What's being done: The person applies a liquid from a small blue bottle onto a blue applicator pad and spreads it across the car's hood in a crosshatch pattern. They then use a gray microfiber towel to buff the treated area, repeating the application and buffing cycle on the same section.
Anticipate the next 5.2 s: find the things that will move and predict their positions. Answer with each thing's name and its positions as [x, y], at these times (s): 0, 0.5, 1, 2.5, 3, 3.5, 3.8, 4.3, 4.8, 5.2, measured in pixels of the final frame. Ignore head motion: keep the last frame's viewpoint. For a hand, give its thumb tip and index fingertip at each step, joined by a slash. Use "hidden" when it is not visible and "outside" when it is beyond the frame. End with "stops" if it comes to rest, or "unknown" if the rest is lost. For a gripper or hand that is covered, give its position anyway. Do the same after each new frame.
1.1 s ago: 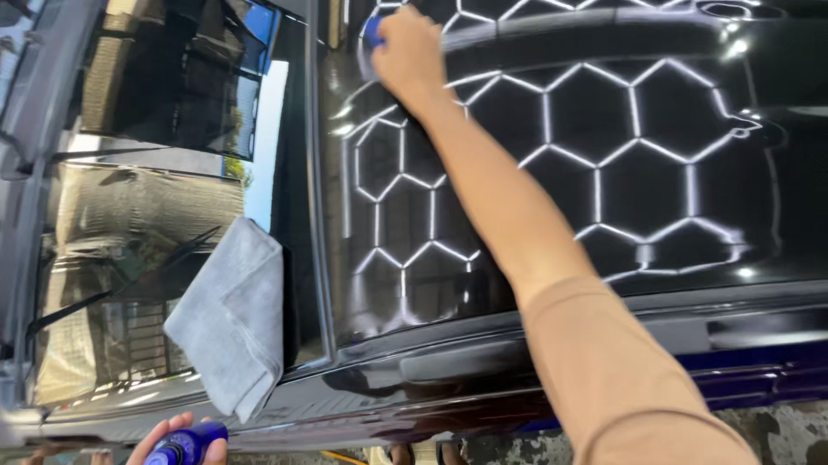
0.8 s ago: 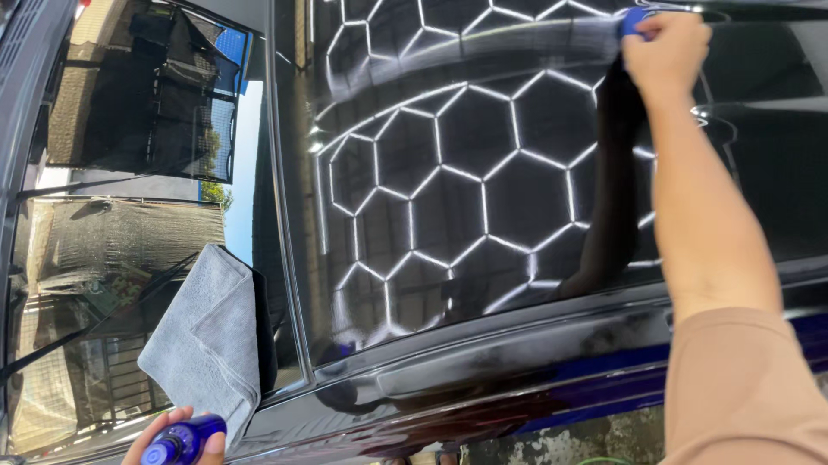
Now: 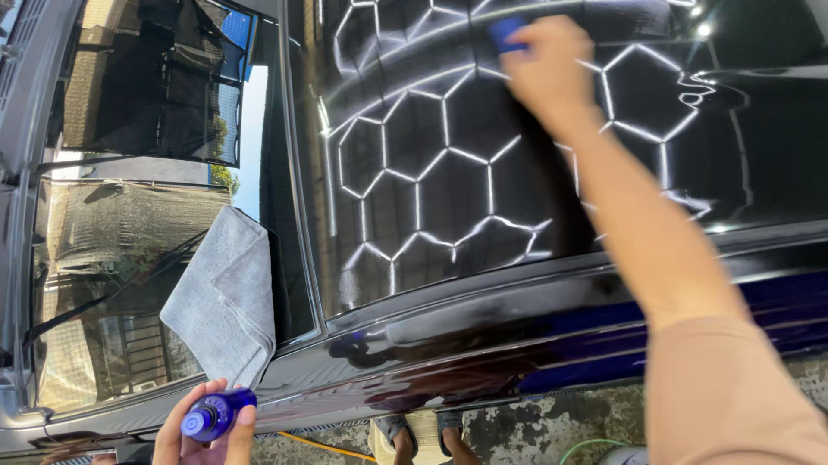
blue applicator pad: [508, 34] [367, 95] [688, 86] [681, 186] [370, 269] [604, 219] [729, 215] [375, 298] [318, 227] [302, 67]
small blue bottle: [216, 413] [316, 416] [292, 445] [333, 460] outside [339, 461] [367, 457] outside outside [277, 429]
left hand: [248, 409]/[204, 393] [342, 416]/[307, 383] [326, 433]/[299, 409] [368, 446]/[346, 421] outside/[313, 448] [373, 447]/[349, 423] [401, 443]/[379, 419] outside [273, 455]/[243, 438] [304, 405]/[274, 391]
right hand: [516, 63]/[519, 51] [385, 114]/[384, 106] [668, 101]/[676, 87] [655, 203]/[667, 190] [382, 285]/[380, 277] [599, 243]/[611, 229] [715, 229]/[732, 216] [390, 313]/[384, 304] [339, 229]/[329, 225] [316, 68]/[306, 64]

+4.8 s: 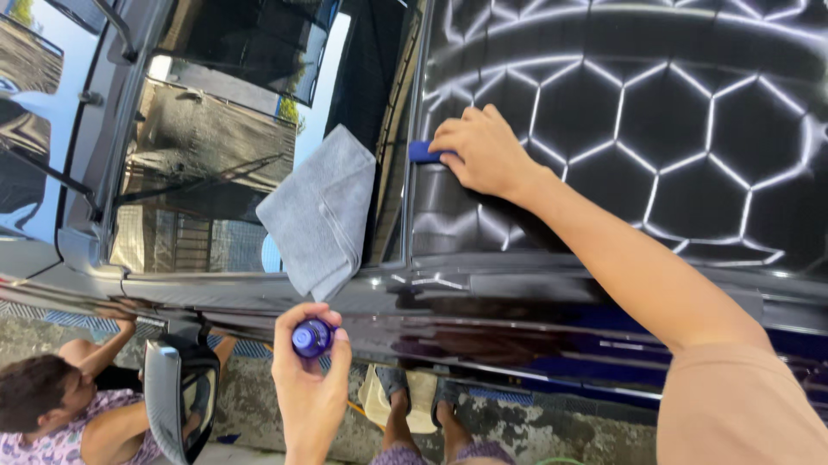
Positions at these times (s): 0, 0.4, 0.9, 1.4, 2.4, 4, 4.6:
blue applicator pad: [426, 152] [446, 4] [485, 199] [525, 139] [636, 93] [822, 47] [827, 82]
small blue bottle: [312, 337] [338, 322] [367, 274] [374, 264] [411, 270] [339, 283] [373, 270]
left hand: [343, 333]/[323, 309] [363, 310]/[342, 289] [391, 270]/[374, 248] [400, 265]/[382, 242] [433, 268]/[415, 244] [342, 270]/[347, 263] [394, 261]/[378, 256]
right hand: [444, 160]/[436, 153] [459, 9]/[450, 3] [523, 191]/[504, 189] [561, 146]/[550, 142] [673, 103]/[656, 102] outside outside

